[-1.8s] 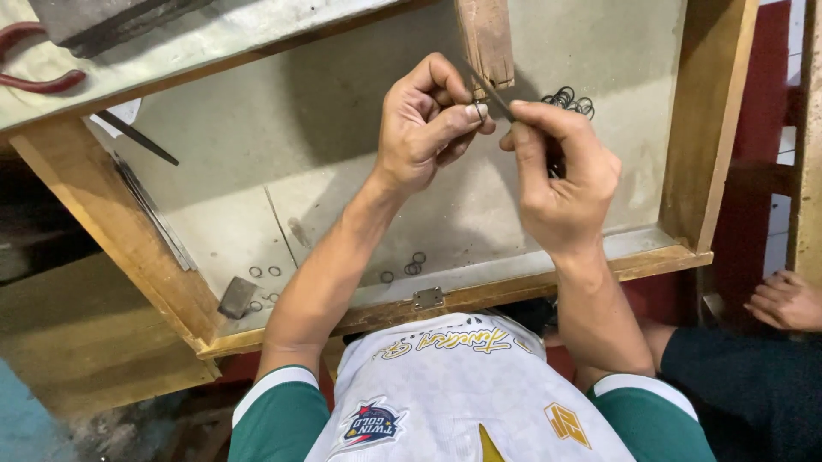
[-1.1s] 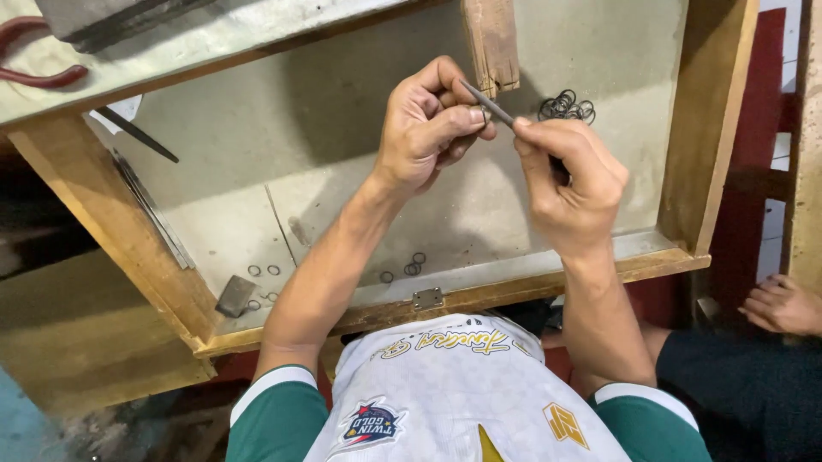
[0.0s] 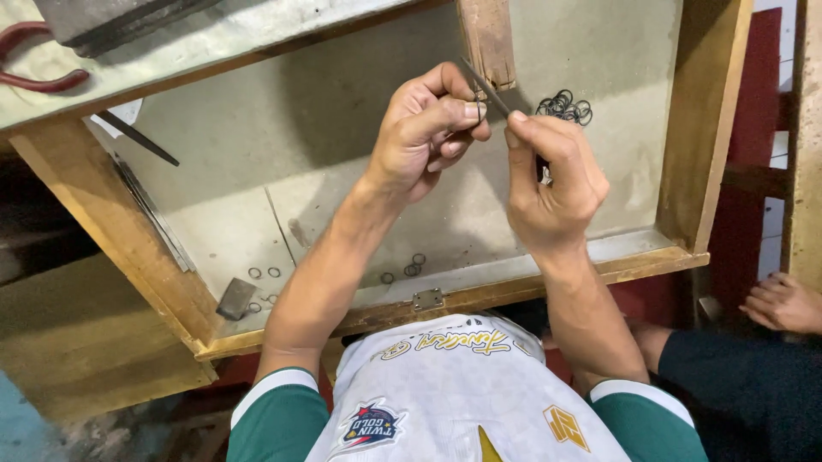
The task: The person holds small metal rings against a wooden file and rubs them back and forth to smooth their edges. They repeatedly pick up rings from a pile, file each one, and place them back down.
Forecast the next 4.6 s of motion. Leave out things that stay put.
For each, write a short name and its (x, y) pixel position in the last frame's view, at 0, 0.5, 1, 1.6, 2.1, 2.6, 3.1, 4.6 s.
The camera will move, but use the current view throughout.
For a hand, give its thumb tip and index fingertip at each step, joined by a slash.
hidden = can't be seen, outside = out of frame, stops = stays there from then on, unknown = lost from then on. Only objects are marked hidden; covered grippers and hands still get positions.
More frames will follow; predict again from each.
metal needle file: (497, 100) (486, 99) (513, 125) (536, 101) (546, 122) (528, 113) (520, 121) (496, 112)
small dark metal ring: (479, 109) (480, 111) (483, 109) (493, 149) (487, 138) (476, 109) stops
left hand: (477, 110)/(461, 106) (477, 111)/(460, 107) (478, 108)/(460, 105) (496, 171)/(479, 135) (478, 138)/(479, 127) (472, 109)/(464, 104) stops
right hand: (518, 127)/(517, 122) (507, 127)/(508, 122) (539, 150)/(538, 148) (508, 137)/(502, 134) (500, 143)/(501, 139) (470, 134)/(487, 130) (534, 152)/(546, 120) (521, 137)/(516, 124)

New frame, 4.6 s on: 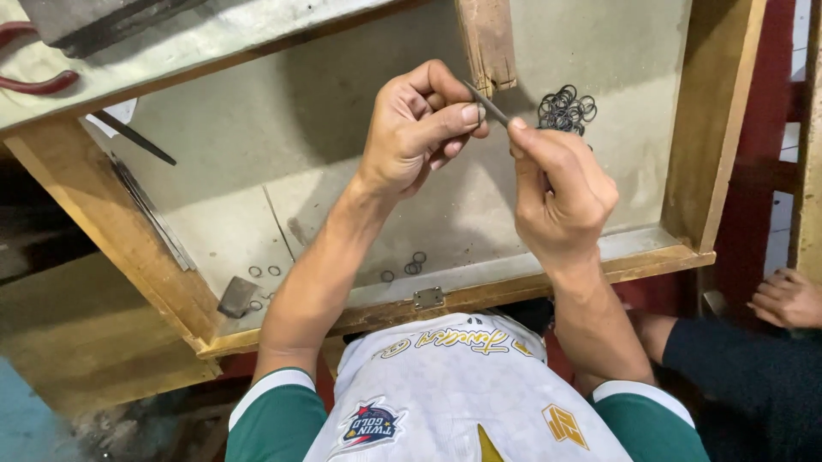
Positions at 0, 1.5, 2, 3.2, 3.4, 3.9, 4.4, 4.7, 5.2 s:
metal needle file: (497, 113) (490, 110) (532, 125) (497, 124) (490, 118) (488, 114) (487, 112) (493, 89) (485, 87)
right hand: (523, 138)/(517, 125) (510, 137)/(509, 128) (492, 147)/(510, 129) (523, 158)/(515, 143) (523, 147)/(508, 132) (513, 145)/(507, 133) (508, 145)/(503, 130) (513, 127)/(515, 110) (506, 122)/(504, 105)

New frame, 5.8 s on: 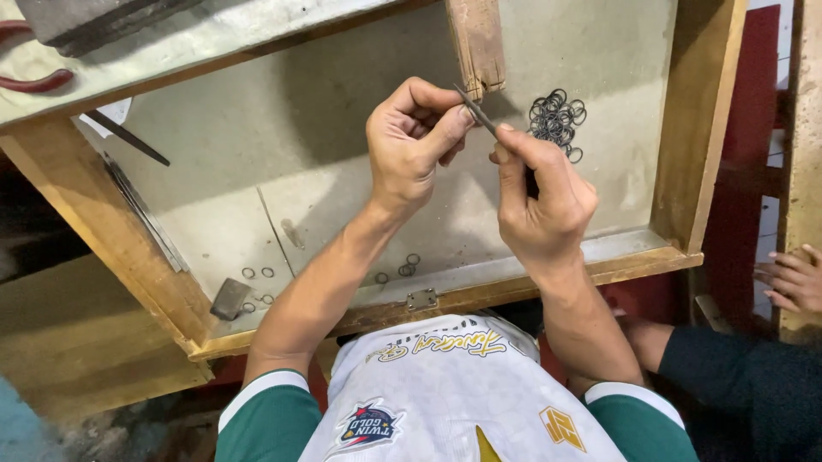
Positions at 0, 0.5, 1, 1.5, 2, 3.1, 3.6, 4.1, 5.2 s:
metal needle file: (484, 119) (475, 106) (469, 96) (486, 118) (488, 86) (481, 109) (475, 93) (476, 82) (468, 99)
right hand: (507, 146)/(505, 132) (498, 134)/(493, 119) (494, 124)/(488, 109) (510, 145)/(504, 134) (510, 120)/(509, 102) (512, 133)/(501, 123) (497, 120)/(493, 107) (499, 116)/(494, 102) (494, 127)/(484, 114)

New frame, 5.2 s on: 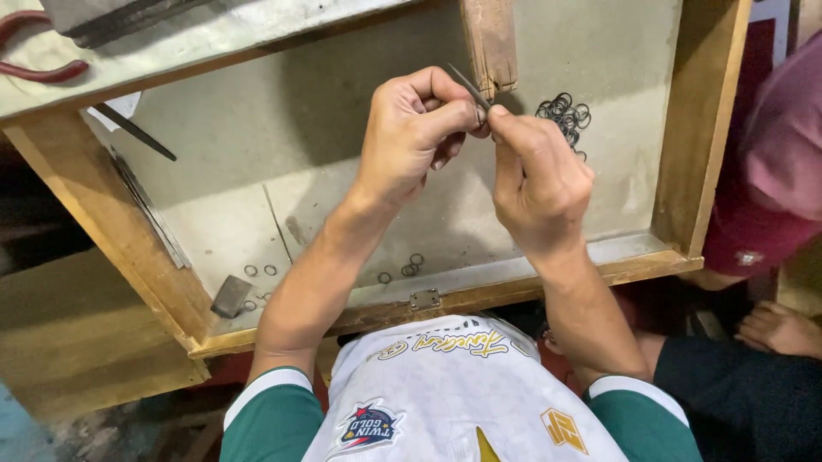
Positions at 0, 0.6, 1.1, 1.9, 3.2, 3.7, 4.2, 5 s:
metal needle file: (480, 99) (488, 112) (500, 81) (563, 129) (537, 162) (560, 147) (540, 129) (527, 133)
small dark metal ring: (479, 114) (476, 114) (480, 111) hidden (447, 262) stops
small dark metal ring: hidden hidden hidden hidden (508, 150) (504, 135) (487, 121) (482, 112)
left hand: (477, 113)/(464, 120) (474, 111)/(467, 111) (478, 107)/(468, 108) (404, 250)/(418, 239) (500, 147)/(498, 137) (489, 136)/(496, 120) (483, 123)/(478, 114) (477, 113)/(471, 117)
right hand: (505, 127)/(496, 113) (514, 141)/(505, 127) (522, 118)/(519, 105) (565, 141)/(571, 125) (515, 137)/(537, 133) (510, 139)/(518, 140) (488, 134)/(496, 136) (482, 122)/(488, 128)

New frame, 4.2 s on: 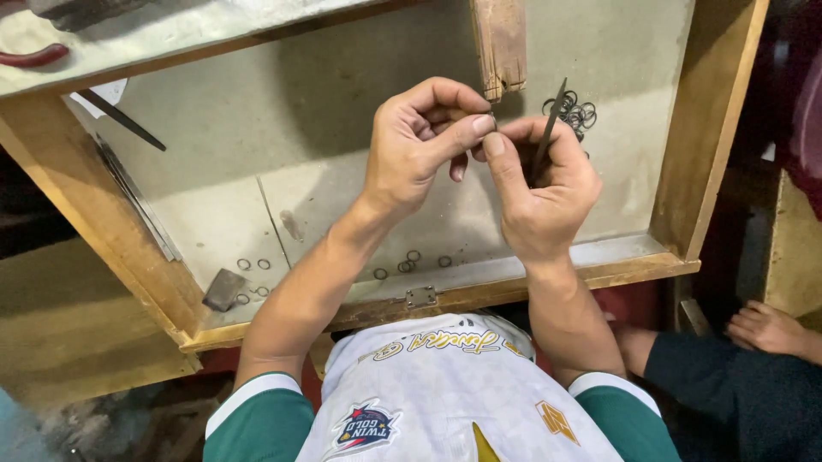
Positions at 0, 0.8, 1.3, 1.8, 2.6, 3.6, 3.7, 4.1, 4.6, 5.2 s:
metal needle file: (547, 131) (533, 135) (529, 118) (508, 117) (531, 114) (529, 119) (519, 123) (506, 118) (500, 109) (517, 119)
right hand: (493, 134)/(501, 137) (487, 123)/(493, 129) (542, 146)/(549, 115) (528, 146)/(527, 137) (498, 124)/(501, 133) (507, 133)/(515, 123) (540, 149)/(550, 117) (529, 145)/(525, 134) (534, 140)/(516, 127) (536, 148)/(535, 137)

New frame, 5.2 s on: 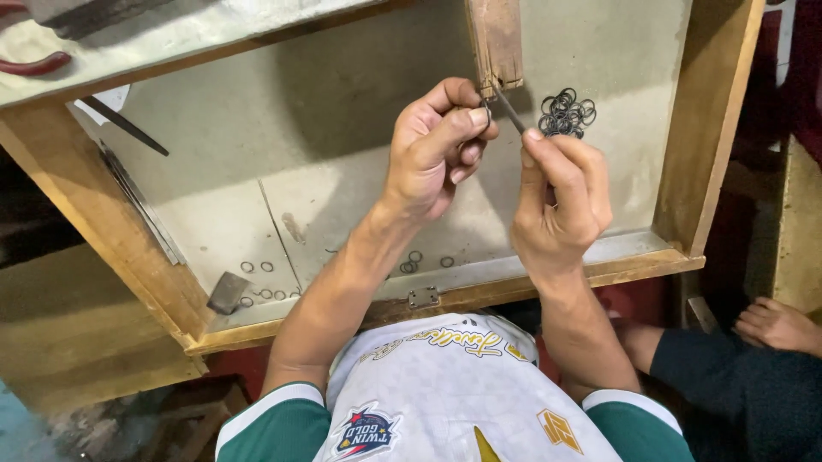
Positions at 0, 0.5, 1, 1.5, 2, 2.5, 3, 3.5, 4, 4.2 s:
metal needle file: (514, 118) (493, 106) (503, 123) (494, 110) (505, 88) (485, 98) (504, 112) (500, 97) (508, 94) (498, 95)
right hand: (533, 147)/(532, 136) (528, 129)/(510, 121) (529, 149)/(523, 140) (529, 135)/(513, 127) (530, 123)/(524, 112) (509, 126)/(508, 113) (534, 133)/(529, 120) (525, 121)/(522, 108) (530, 121)/(529, 110) (520, 117)/(520, 108)

